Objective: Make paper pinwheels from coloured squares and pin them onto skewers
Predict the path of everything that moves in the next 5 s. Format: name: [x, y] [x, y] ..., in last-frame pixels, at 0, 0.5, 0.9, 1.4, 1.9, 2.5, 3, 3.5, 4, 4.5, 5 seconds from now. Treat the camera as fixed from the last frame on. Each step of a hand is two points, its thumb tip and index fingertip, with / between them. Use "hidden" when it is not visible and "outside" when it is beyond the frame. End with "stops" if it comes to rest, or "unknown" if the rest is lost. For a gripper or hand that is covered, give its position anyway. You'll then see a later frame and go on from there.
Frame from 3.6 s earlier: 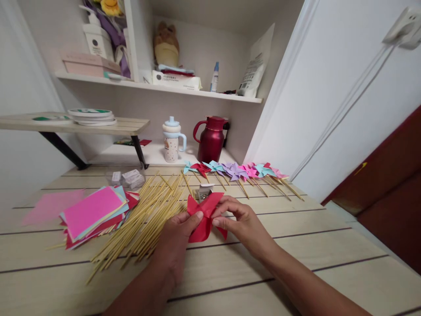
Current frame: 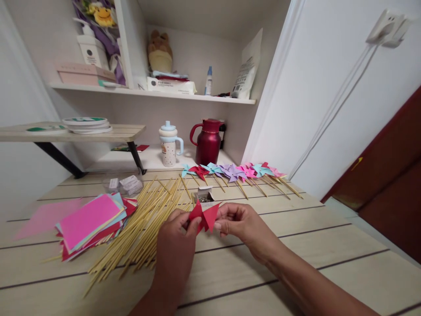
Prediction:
red paper pinwheel: [205, 216] [208, 216] [211, 222] [209, 222] [211, 224] [211, 224] [211, 224] [200, 216] [207, 222] [215, 225] [219, 207]
left hand: [198, 218]/[200, 228] [198, 219]/[203, 222] [209, 222]/[213, 229] [211, 219]/[210, 223] [213, 221]/[214, 221] [215, 222]/[216, 222] [214, 222]/[215, 220] [201, 212]/[204, 214] [205, 223]/[203, 237] [209, 227]/[210, 238] [185, 202]/[178, 187]
right hand: [212, 226]/[218, 225] [217, 214]/[217, 222] [214, 214]/[220, 223] [214, 214]/[222, 223] [214, 215]/[222, 225] [214, 215]/[223, 224] [213, 218]/[223, 227] [227, 194]/[227, 186] [216, 216]/[213, 205] [215, 226]/[216, 227] [227, 202]/[233, 208]

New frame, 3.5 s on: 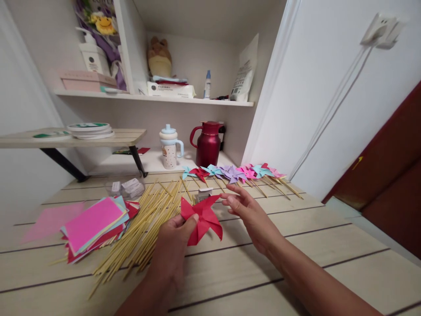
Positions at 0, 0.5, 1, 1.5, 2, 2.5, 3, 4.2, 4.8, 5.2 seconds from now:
red paper pinwheel: [201, 218] [207, 224] [216, 226] [219, 208] [211, 213] [210, 217] [208, 219] [205, 218] [205, 219] [207, 222]
left hand: [201, 214]/[204, 215] [205, 225]/[204, 238] [210, 228]/[210, 239] [185, 204]/[179, 189] [215, 217]/[206, 209] [214, 217]/[211, 215] [214, 221]/[212, 221] [208, 218]/[207, 220] [209, 221]/[206, 229] [210, 224]/[209, 228]
right hand: [227, 196]/[227, 187] [216, 217]/[213, 206] [215, 227]/[216, 228] [227, 204]/[233, 209] [220, 211]/[225, 215] [218, 213]/[222, 217] [216, 215]/[222, 220] [227, 195]/[215, 196] [215, 221]/[217, 219] [214, 223]/[221, 227]

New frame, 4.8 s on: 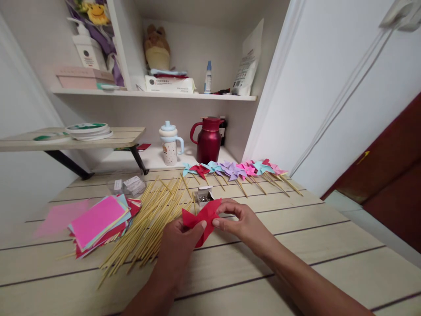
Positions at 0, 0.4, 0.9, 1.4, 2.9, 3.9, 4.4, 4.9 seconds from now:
red paper pinwheel: [204, 219] [206, 222] [211, 219] [210, 220] [199, 220] [172, 203] [166, 202] [171, 204]
left hand: [207, 221]/[205, 228] [208, 224]/[207, 226] [213, 226]/[205, 209] [214, 225]/[211, 217] [201, 218]/[200, 229] [172, 203]/[172, 212] [168, 202]/[162, 218] [173, 204]/[169, 218]
right hand: [213, 222]/[216, 219] [212, 223]/[219, 227] [213, 220]/[221, 224] [213, 221]/[220, 224] [213, 214]/[212, 216] [216, 198]/[214, 195] [205, 196]/[207, 197] [206, 195]/[207, 189]

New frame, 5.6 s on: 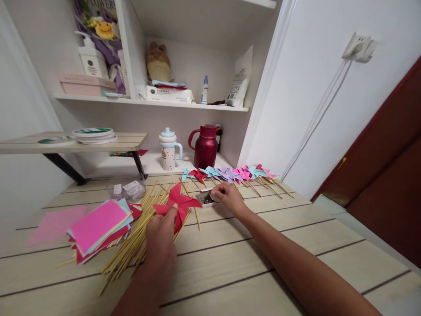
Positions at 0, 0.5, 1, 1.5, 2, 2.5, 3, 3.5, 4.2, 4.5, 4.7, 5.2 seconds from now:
red paper pinwheel: [177, 205] [185, 206] [186, 207] [189, 208] [196, 211] stops
small metal thumbtack: [212, 193] [215, 230] [215, 230] [216, 229] [223, 244] [221, 242] [217, 234] [213, 237] [213, 237] [212, 238] [212, 237] [232, 254]
left hand: [179, 204]/[174, 220] [186, 206]/[180, 218] [187, 208]/[180, 219] [190, 209]/[183, 220] [199, 210]/[193, 219] [203, 213]/[197, 222] stops
right hand: [213, 192]/[212, 196] [214, 225]/[213, 229] [218, 226]/[213, 225] [219, 229]/[217, 233] [226, 247]/[227, 244] [223, 244]/[222, 240] [218, 235]/[218, 237] [219, 235]/[215, 232] [215, 234]/[217, 238] [212, 240]/[209, 231] [212, 238]/[211, 237] [233, 255]/[232, 254]

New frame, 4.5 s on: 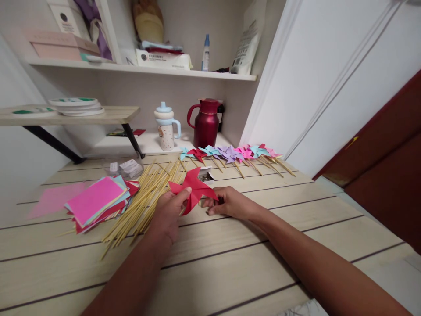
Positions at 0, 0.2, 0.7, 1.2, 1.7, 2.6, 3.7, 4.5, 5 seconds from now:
red paper pinwheel: [193, 189] [192, 189] [193, 189] [193, 189] [195, 190] [199, 193] hidden [201, 195] [202, 195]
small metal thumbtack: [207, 212] [207, 211] [227, 227] [221, 228] [221, 228] [222, 228] [217, 227] [216, 228] [213, 228]
left hand: [196, 189]/[191, 195] [195, 189]/[190, 195] [196, 189]/[190, 197] [196, 189]/[188, 199] [197, 190]/[189, 200] [201, 192]/[192, 207] unknown
right hand: [208, 214]/[205, 207] [207, 212]/[207, 211] [227, 227]/[226, 226] [225, 226]/[225, 222] [224, 220]/[222, 221] [226, 234]/[219, 230] [222, 234]/[218, 229] [219, 233]/[216, 230] [216, 232]/[213, 231]

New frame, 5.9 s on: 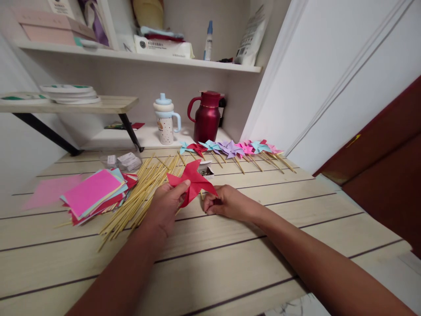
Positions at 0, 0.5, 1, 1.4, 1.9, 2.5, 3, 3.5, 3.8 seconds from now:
red paper pinwheel: [191, 182] [187, 180] [175, 175] [172, 175] [174, 175] stops
small metal thumbtack: [207, 212] [195, 212] [182, 212] [182, 212] [182, 212] [182, 212] [182, 212] [182, 212] [189, 218]
left hand: [193, 181]/[187, 187] [190, 180]/[187, 183] [176, 177]/[172, 180] [173, 177]/[169, 180] [175, 177]/[169, 180] stops
right hand: [210, 212]/[206, 214] [219, 183]/[219, 186] [200, 202]/[195, 198] [193, 204]/[185, 201] [192, 208]/[185, 208] [200, 211]/[196, 215] [200, 208]/[185, 214] [200, 210]/[193, 218] [203, 212]/[197, 218]

